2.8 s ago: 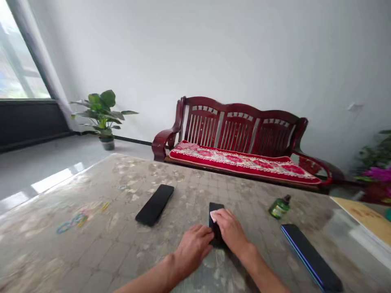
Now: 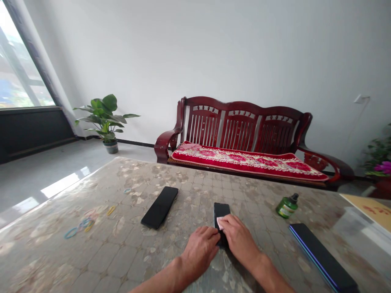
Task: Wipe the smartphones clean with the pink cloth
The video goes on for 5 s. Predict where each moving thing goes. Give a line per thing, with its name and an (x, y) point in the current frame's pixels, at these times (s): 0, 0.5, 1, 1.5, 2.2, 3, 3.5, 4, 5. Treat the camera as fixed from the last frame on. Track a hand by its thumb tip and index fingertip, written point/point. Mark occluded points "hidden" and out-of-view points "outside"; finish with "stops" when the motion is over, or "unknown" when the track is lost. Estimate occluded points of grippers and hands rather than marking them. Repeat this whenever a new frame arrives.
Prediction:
small pink cloth: (220, 221) (219, 210) (219, 213) (220, 215) (219, 215) (223, 211) (227, 220) (220, 216) (225, 229)
smartphone with teal-blue back: (222, 224) (221, 224) (222, 224) (222, 224) (223, 224) (223, 224) (227, 232) (221, 231) (224, 227)
left hand: (216, 248)/(220, 244) (216, 249)/(221, 243) (212, 251)/(220, 244) (211, 249)/(221, 245) (209, 250)/(220, 245) (218, 248)/(220, 227) (225, 259)/(225, 235) (211, 253)/(217, 235) (219, 250)/(222, 231)
right hand: (225, 226)/(216, 226) (224, 215)/(216, 214) (224, 219)/(215, 214) (224, 220)/(216, 215) (224, 222)/(215, 216) (229, 215)/(219, 211) (233, 227)/(222, 219) (223, 220)/(216, 217) (230, 235)/(221, 233)

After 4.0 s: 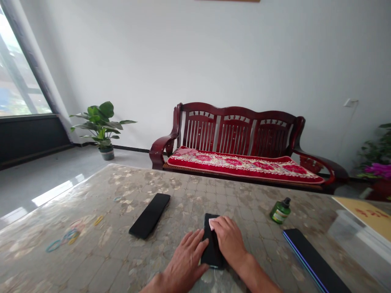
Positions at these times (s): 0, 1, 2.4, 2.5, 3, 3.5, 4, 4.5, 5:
small pink cloth: (212, 223) (216, 237) (219, 221) (219, 221) (213, 223) (213, 224) (213, 227) (214, 229) (224, 212)
smartphone with teal-blue back: (213, 239) (216, 235) (220, 229) stops
left hand: (202, 263)/(208, 244) (211, 260)/(214, 240) (212, 252)/(216, 235) (213, 252)/(217, 235) (211, 228)/(210, 225) (209, 225)/(209, 220) (213, 227)/(209, 229) (214, 226)/(207, 227) (207, 232)/(211, 230)
right hand: (215, 227)/(208, 224) (221, 243)/(213, 241) (225, 223)/(215, 217) (224, 221)/(216, 216) (217, 222)/(212, 215) (216, 224)/(211, 219) (215, 226)/(210, 224) (218, 223)/(213, 222) (224, 212)/(221, 216)

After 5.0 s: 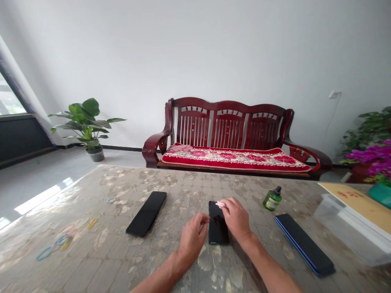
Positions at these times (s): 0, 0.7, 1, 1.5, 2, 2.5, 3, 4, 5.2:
small pink cloth: (220, 204) (217, 217) (216, 208) (212, 203) (211, 205) (219, 206) (222, 227) (222, 225) (213, 220)
smartphone with teal-blue back: (218, 221) (217, 221) (217, 221) (217, 221) (217, 222) (217, 222) (218, 222) (219, 222) (213, 214)
left hand: (205, 225)/(209, 223) (211, 245)/(218, 239) (210, 244)/(218, 237) (211, 244)/(217, 239) (212, 243)/(218, 243) (212, 242)/(218, 239) (210, 241)/(216, 238) (214, 247)/(217, 225) (200, 229)/(207, 224)
right hand: (220, 205)/(217, 209) (221, 221)/(213, 217) (213, 215)/(213, 207) (216, 206)/(211, 206) (214, 209)/(209, 209) (224, 211)/(218, 210) (230, 232)/(219, 230) (227, 227)/(221, 229) (219, 223)/(209, 219)

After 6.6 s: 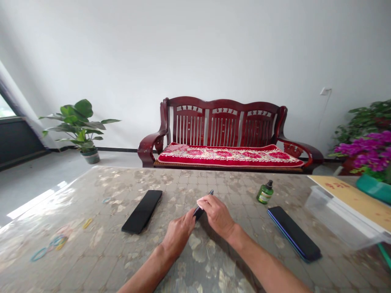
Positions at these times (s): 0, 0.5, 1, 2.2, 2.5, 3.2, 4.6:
small pink cloth: (200, 203) (214, 196) (209, 198) (209, 208) (207, 209) (205, 200) (201, 209)
smartphone with teal-blue back: (201, 208) (201, 208) (204, 214) (210, 217) stops
left hand: (191, 218)/(195, 216) (189, 217)/(193, 211) (196, 222)/(198, 212) (206, 236)/(206, 234) (207, 238)/(209, 235) stops
right hand: (205, 207)/(196, 206) (217, 196)/(211, 197) (213, 200)/(205, 199) (213, 211)/(209, 213) (211, 210)/(208, 213) (209, 202)/(206, 205) (206, 209)/(202, 214)

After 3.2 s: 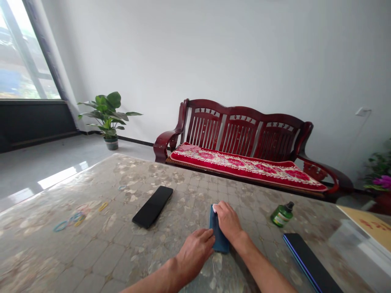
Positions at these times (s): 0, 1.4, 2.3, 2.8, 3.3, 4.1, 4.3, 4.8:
small pink cloth: (215, 208) (210, 216) (219, 220) (219, 211) (220, 217) (217, 215) (217, 210) (216, 218)
right hand: (219, 210)/(215, 213) (215, 218)/(210, 222) (223, 223)/(216, 221) (223, 215)/(218, 215) (226, 223)/(216, 216) (223, 222)/(213, 215) (222, 216)/(213, 210) (222, 226)/(212, 218)

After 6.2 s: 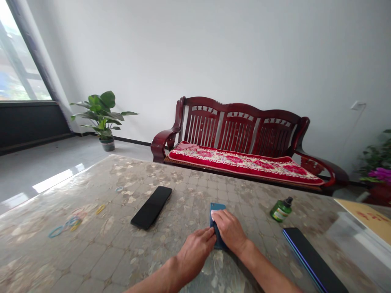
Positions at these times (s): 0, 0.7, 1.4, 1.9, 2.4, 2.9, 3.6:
small pink cloth: (213, 215) (214, 206) (221, 207) (221, 227) (221, 226) (221, 224) (223, 212)
left hand: (211, 244)/(216, 247) (211, 246)/(215, 247) (212, 247)/(215, 247) (211, 245)/(215, 248) (207, 220)/(226, 217) (207, 219)/(221, 213) (211, 235)/(206, 217)
right hand: (216, 219)/(211, 218) (217, 209)/(213, 212) (225, 209)/(220, 211) (226, 233)/(218, 231) (224, 233)/(218, 231) (225, 229)/(218, 227) (226, 217)/(221, 217)

